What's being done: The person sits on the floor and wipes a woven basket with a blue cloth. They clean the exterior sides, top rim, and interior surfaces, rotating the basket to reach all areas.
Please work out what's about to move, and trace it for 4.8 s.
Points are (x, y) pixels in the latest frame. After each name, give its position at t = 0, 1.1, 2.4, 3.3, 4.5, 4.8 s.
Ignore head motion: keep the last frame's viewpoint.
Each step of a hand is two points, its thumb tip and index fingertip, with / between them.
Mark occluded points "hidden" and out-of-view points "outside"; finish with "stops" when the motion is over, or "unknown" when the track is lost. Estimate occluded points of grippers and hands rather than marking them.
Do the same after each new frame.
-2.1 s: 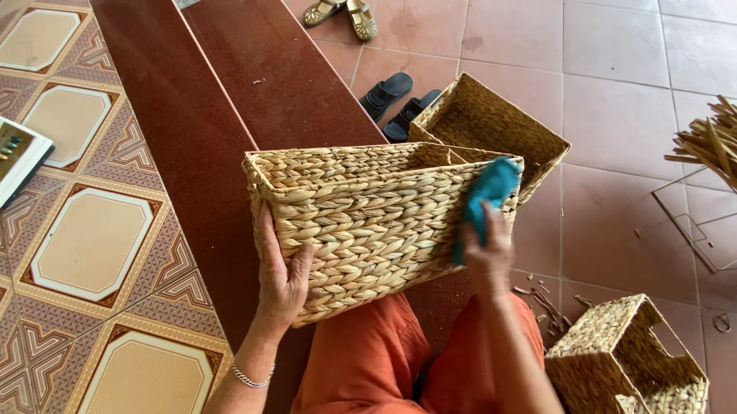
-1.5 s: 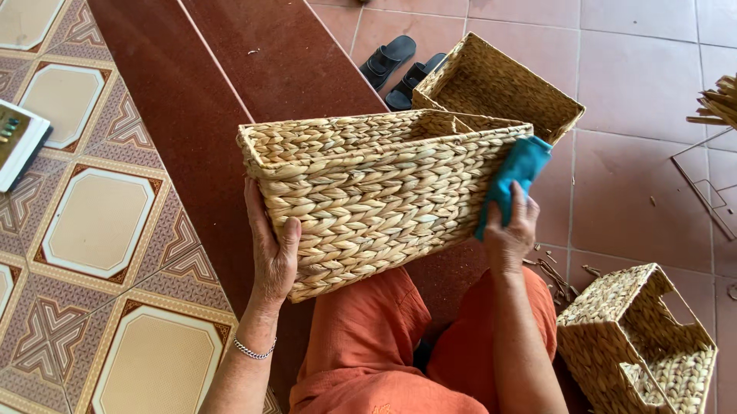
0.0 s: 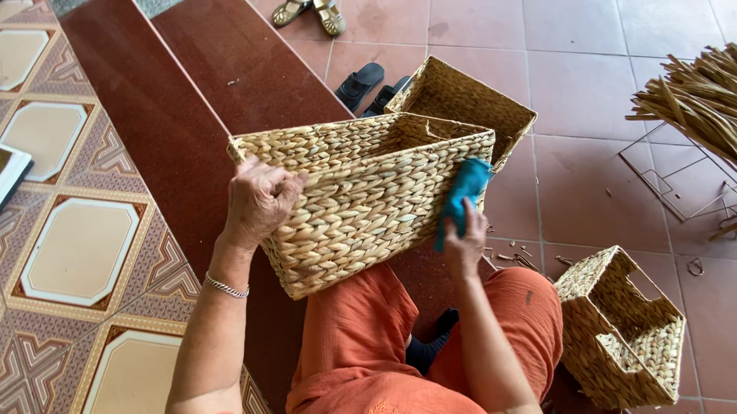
large woven basket: (363, 198) (324, 187) (312, 188) (317, 191) (307, 203) (313, 200)
blue cloth: (464, 195) (424, 183) (305, 254) (407, 183) (450, 204) (463, 191)
left hand: (308, 175)/(296, 186) (267, 105)/(253, 138) (319, 313)/(298, 315) (336, 311)/(318, 310) (271, 207)/(269, 235) (265, 99)/(256, 131)
right hand: (448, 218)/(464, 195) (413, 208)/(419, 184) (347, 286)/(332, 273) (433, 216)/(420, 201) (450, 209)/(461, 193) (463, 202)/(473, 186)

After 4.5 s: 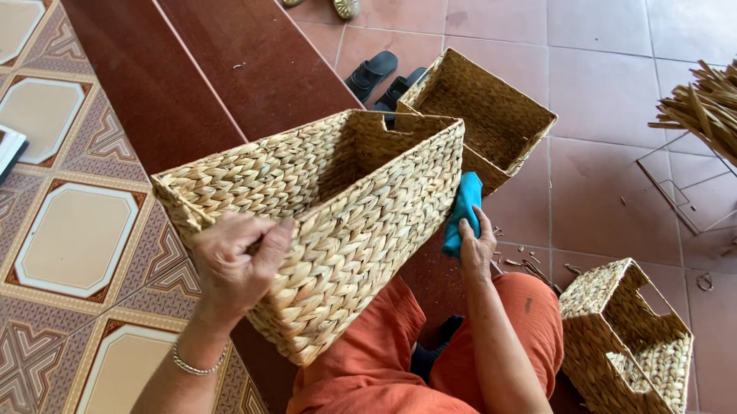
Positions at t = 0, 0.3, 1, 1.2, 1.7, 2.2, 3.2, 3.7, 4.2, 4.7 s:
large woven basket: (320, 219) (323, 205) (304, 142) (294, 125) (252, 123) (240, 123) (286, 148) (297, 140) (290, 145) (300, 161)
blue cloth: (463, 210) (479, 199) (453, 165) (396, 150) (425, 136) (254, 113) (352, 127) (389, 133) (425, 127) (429, 183)
left hand: (282, 223)/(277, 251) (278, 99)/(267, 134) (254, 161)/(239, 91) (269, 125)/(247, 67) (249, 126)/(234, 90) (230, 145)/(227, 109) (235, 141)/(242, 124) (273, 216)/(215, 145) (272, 228)/(219, 176) (186, 225)/(174, 194)
right hand: (463, 216)/(475, 199) (478, 211)/(489, 194) (448, 182)/(458, 162) (396, 179)/(400, 151) (426, 157)/(430, 134) (282, 180)/(260, 139) (362, 166)/(358, 148) (387, 162)/(387, 134) (423, 152)/(425, 127) (429, 165)/(437, 154)

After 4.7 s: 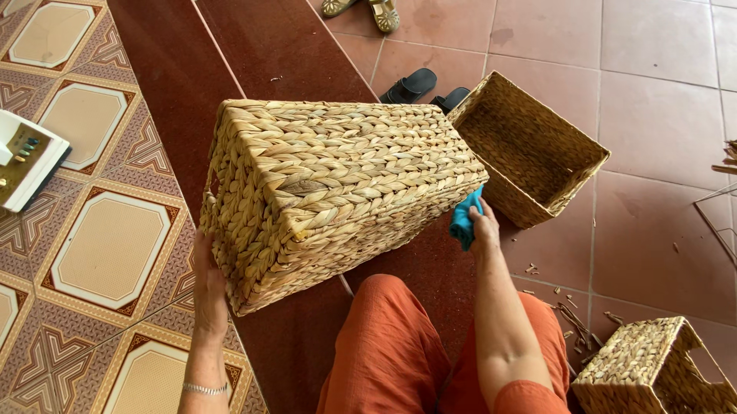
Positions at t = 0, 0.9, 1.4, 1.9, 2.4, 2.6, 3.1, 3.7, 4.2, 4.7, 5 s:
large woven basket: (334, 193) (331, 189) (329, 197) (314, 193) (324, 195) (321, 194) (320, 197) (313, 194) (330, 181) (341, 187) (343, 190)
blue cloth: (465, 219) (471, 202) (399, 186) (431, 185) (267, 208) (306, 170) (429, 145) (413, 140) (295, 234) (477, 197) (362, 212)
left hand: (216, 266)/(206, 226) (237, 258)/(220, 218) (298, 312)/(249, 289) (322, 275)/(276, 230) (303, 270)/(254, 238) (303, 268)/(256, 236) (303, 271)/(258, 240) (308, 272)/(262, 237) (280, 259)/(257, 224) (279, 258)/(276, 226) (285, 257)/(266, 229)
right hand: (468, 200)/(476, 188) (468, 186)/(464, 172) (394, 206)/(404, 172) (431, 203)/(435, 181) (300, 256)/(287, 233) (331, 191)/(316, 179) (412, 153)/(422, 141) (412, 159)/(413, 140) (333, 274)/(314, 254) (470, 210)/(481, 193) (378, 250)/(364, 232)

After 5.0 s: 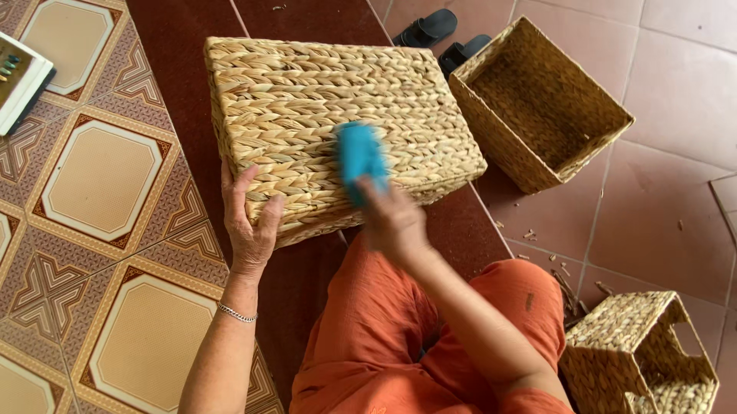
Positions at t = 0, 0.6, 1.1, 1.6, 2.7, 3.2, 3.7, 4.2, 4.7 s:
blue cloth: (362, 159) (478, 153) (300, 183) (441, 157) (453, 145) (458, 145) (311, 197) (457, 151) (416, 154)
left hand: (277, 199)/(258, 168) (253, 196)/(265, 165) (258, 198)/(256, 165) (262, 197)/(265, 168) (266, 201)/(267, 170) (271, 198)/(269, 169) (269, 199)/(266, 166) (269, 198)/(267, 169) (278, 212)/(263, 178)
right hand: (376, 201)/(363, 180) (470, 171)/(484, 149) (332, 221)/(318, 201) (432, 179)/(443, 153) (459, 159)/(473, 149) (440, 196)/(472, 148) (359, 248)/(335, 211) (457, 203)/(465, 158) (437, 207)/(427, 159)

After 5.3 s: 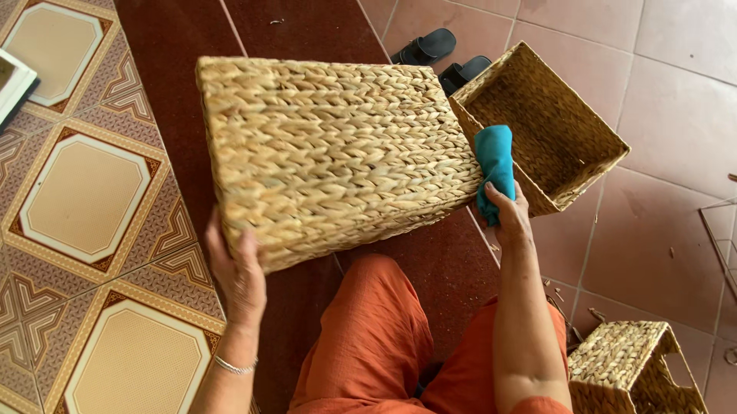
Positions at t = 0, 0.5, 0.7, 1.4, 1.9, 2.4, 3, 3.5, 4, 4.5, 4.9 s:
large woven basket: (336, 155) (252, 129) (231, 142) (193, 162) (191, 165) (197, 160) (198, 163) (190, 164) (192, 160) (187, 169) (201, 171)
blue cloth: (494, 168) (357, 190) (267, 266) (345, 167) (355, 138) (277, 266) (267, 290) (368, 134) (353, 142) (345, 141) (288, 240)
left hand: (249, 231)/(222, 203) (67, 123)/(51, 117) (85, 148)/(55, 142) (303, 283)/(225, 257) (303, 280)/(225, 258) (299, 282)/(219, 266) (298, 281)/(223, 266) (321, 279)/(278, 244) (344, 248)/(314, 203) (329, 255)/(309, 215) (302, 283)/(261, 247)
right hand: (486, 185)/(495, 175) (360, 254)/(374, 203) (285, 325)/(286, 268) (365, 219)/(349, 178) (390, 187)/(370, 141) (335, 274)/(286, 268) (323, 328)/(272, 305) (397, 193)/(382, 141) (358, 203)/(374, 140) (354, 191)/(357, 144) (331, 278)/(303, 243)

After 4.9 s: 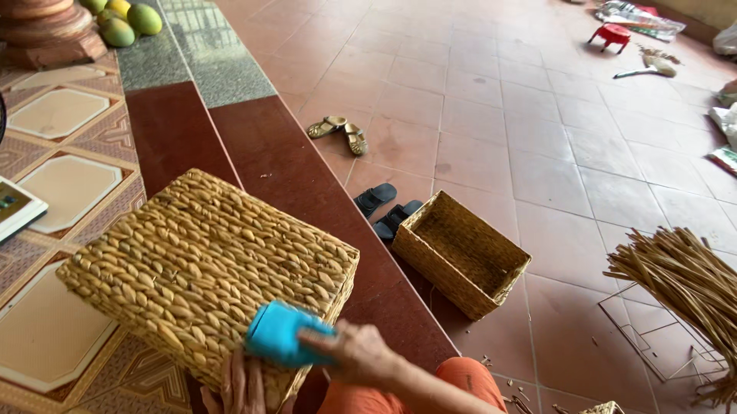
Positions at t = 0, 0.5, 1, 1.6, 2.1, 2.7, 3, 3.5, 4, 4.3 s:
large woven basket: (213, 278) (212, 276) (221, 275) (221, 267) (222, 264) (223, 263) (221, 271) (217, 266) (219, 269) (222, 276)
blue cloth: (288, 335) (258, 355) (346, 236) (361, 235) (294, 340) (274, 331) (322, 277) (270, 385) (370, 228) (364, 238)
left hand: (292, 387)/(257, 348) (290, 373)/(248, 343) (300, 371)/(248, 345) (301, 370)/(256, 342) (299, 373)/(252, 350) (296, 370)/(251, 351) (293, 390)/(247, 367) (298, 399)/(242, 380) (307, 401)/(262, 367) (293, 390)/(227, 362)
right hand: (326, 370)/(301, 336) (295, 393)/(270, 369) (350, 268)/(354, 236) (367, 261)/(365, 229) (327, 362)/(302, 344) (306, 374)/(284, 338) (350, 311)/(331, 282) outside/(270, 396) (374, 248)/(382, 228) (371, 248)/(373, 240)

